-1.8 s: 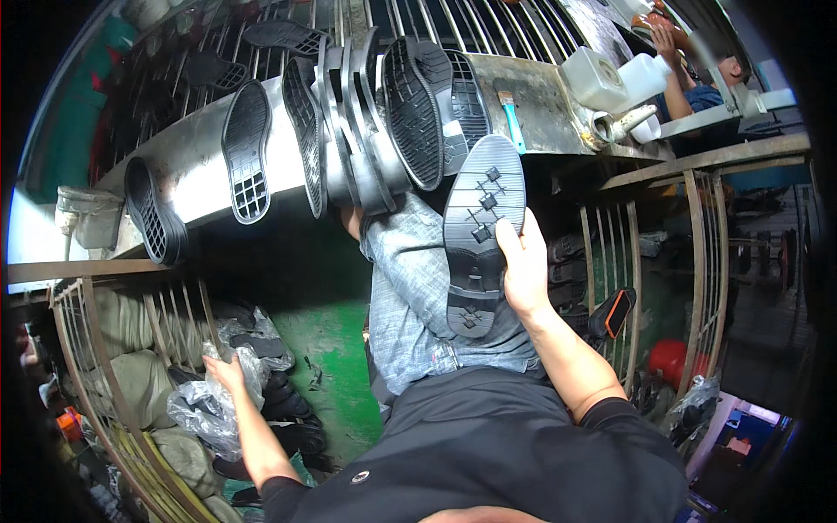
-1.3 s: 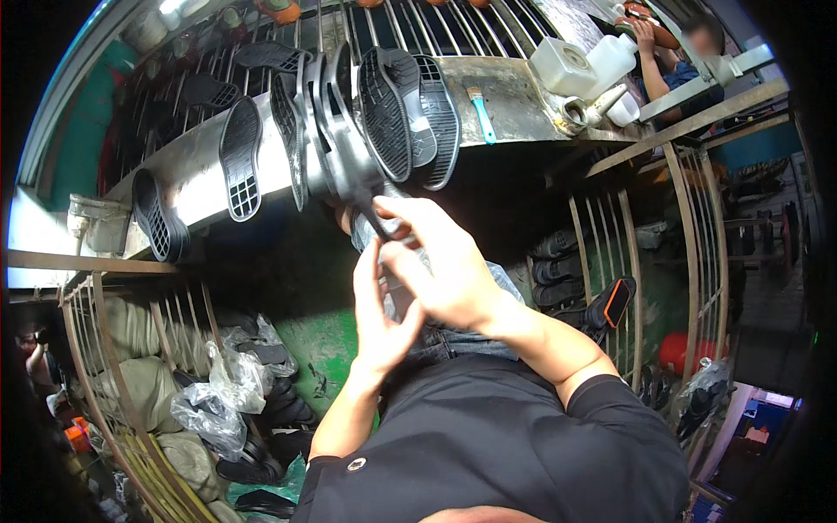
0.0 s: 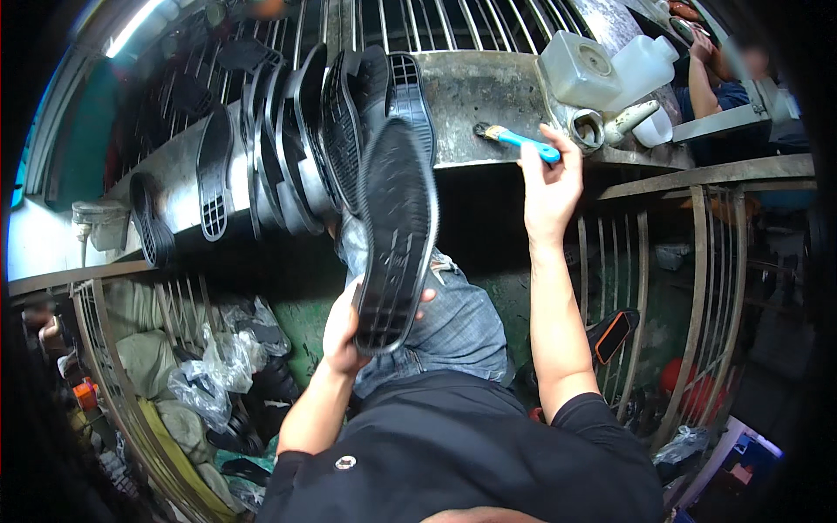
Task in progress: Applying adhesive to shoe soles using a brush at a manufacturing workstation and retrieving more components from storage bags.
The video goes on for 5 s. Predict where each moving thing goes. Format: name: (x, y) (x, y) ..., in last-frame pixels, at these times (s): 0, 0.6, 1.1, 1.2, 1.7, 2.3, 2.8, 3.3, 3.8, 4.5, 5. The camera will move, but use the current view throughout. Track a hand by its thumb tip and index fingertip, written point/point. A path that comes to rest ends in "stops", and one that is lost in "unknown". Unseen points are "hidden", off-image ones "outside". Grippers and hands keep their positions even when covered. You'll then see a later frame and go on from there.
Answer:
black rubber shoe sole: (394, 235) (457, 201) (456, 201) (456, 201) (460, 203) (460, 203) (457, 210) (465, 204) (461, 205) (469, 196) (467, 196)
blue-handled brush: (518, 141) (574, 204) (558, 209) (562, 208) (579, 204) (562, 205) (614, 178) (603, 177) (533, 152) (606, 176) (461, 288)
left hand: (347, 304)/(398, 265) (409, 221)/(456, 216) unknown
right hand: (519, 146)/(531, 131) (577, 201)/(576, 191) (564, 206)/(558, 193) (566, 205)/(560, 192) (589, 204)/(580, 191) (570, 204)/(563, 190) (610, 173)/(609, 162) (586, 164)/(583, 159) (522, 150)/(525, 146) (582, 162)/(585, 160) (444, 293)/(450, 273)

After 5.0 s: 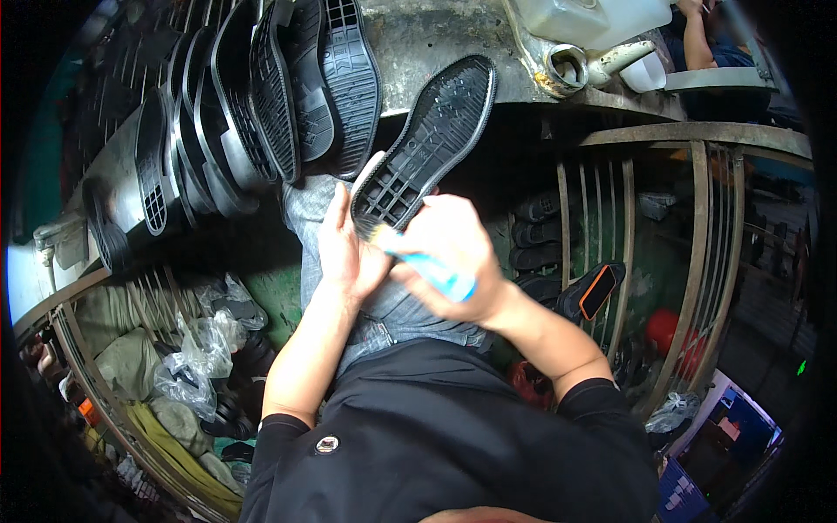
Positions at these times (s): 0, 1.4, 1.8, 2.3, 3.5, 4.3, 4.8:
black rubber shoe sole: (425, 144) (416, 157) (415, 148) outside outside stops
black rubber shoe sole: (352, 81) (352, 81) (352, 81) (352, 81) (410, 69) (436, 167) (419, 168)
blue-handled brush: (418, 259) (483, 135) (467, 212) (484, 138) (518, 125) (603, 94) (504, 130)
left hand: (340, 182)/(388, 156) (326, 188)/(375, 160) (324, 168)/(379, 140) outside (338, 84)/(347, 42) (391, 188)/(411, 160) (354, 198)/(398, 187)
right hand: (400, 265)/(406, 241) (469, 115)/(473, 111) (441, 213)/(440, 198) (469, 137)/(467, 115) (472, 113)/(496, 104) (595, 89)/(595, 78) (507, 123)/(493, 116)

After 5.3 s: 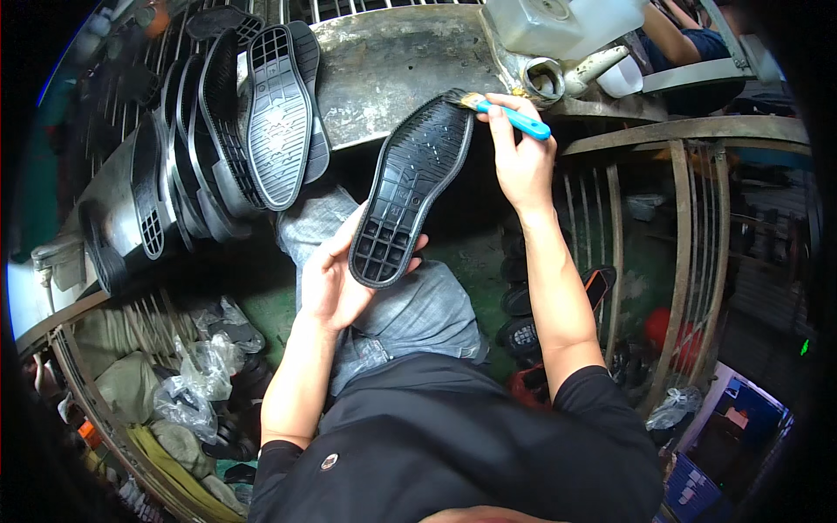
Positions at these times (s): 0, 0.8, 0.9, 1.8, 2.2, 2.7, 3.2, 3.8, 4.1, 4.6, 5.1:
black rubber shoe sole: (409, 190) (399, 173) (400, 169) (408, 177) (405, 173) (403, 169) (399, 180) (385, 172) (300, 17) outside outside
black rubber shoe sole: (276, 118) (276, 118) (276, 118) (276, 118) (276, 118) (276, 118) (276, 118) (276, 118) (276, 118) (276, 118) (230, 87)
blue-handled brush: (498, 114) (439, 169) (418, 214) (510, 87) (542, 113) (397, 259) (421, 218) (458, 135) (422, 72) (394, 86) (401, 85)
left hand: (349, 229)/(388, 202) (318, 211)/(361, 186) (314, 215)/(356, 188) (329, 217)/(366, 185) (325, 214)/(365, 183) (318, 213)/(362, 192) (326, 218)/(360, 186) (305, 197)/(344, 164) (276, 14)/(277, 2) outside (332, 134)/(320, 89)
right hand: (488, 112)/(488, 108) (426, 174)/(430, 153) (399, 224)/(402, 193) (492, 84)/(496, 87) (530, 97)/(525, 105) (380, 264)/(376, 244) (404, 214)/(411, 213) (456, 122)/(454, 117) (405, 82)/(413, 59) (381, 89)/(390, 62) (385, 84)/(393, 59)

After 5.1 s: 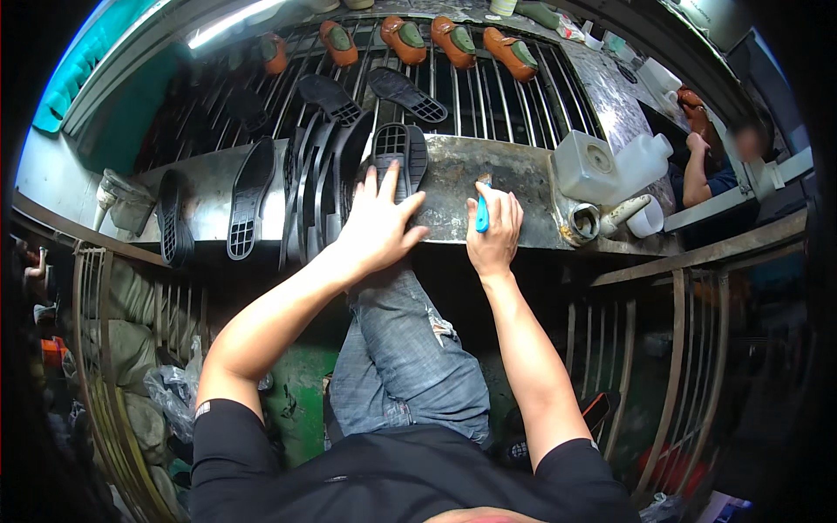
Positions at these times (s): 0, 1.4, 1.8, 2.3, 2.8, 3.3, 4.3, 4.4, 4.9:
black rubber shoe sole: (390, 167) (470, 285) (466, 278) (465, 279) (470, 282) (465, 279) (460, 281) (461, 282) (467, 278)
blue-handled brush: (483, 207) (608, 261) (532, 250) (459, 351) (548, 244) (567, 247) (499, 299) (471, 322) (560, 233)
left hand: (422, 229)/(424, 190) (420, 298)/(450, 287) (400, 287)/(439, 288) (397, 292)/(433, 277) (407, 301)/(435, 280) (402, 293)/(432, 276) (398, 287)/(431, 274) stops
right hand: (471, 202)/(482, 184) (609, 255)/(605, 252) (523, 248)/(521, 244) (447, 352)/(447, 339) (537, 236)/(539, 243) (567, 236)/(563, 241) (473, 305)/(477, 308) (460, 314)/(466, 316) (549, 226)/(554, 230)

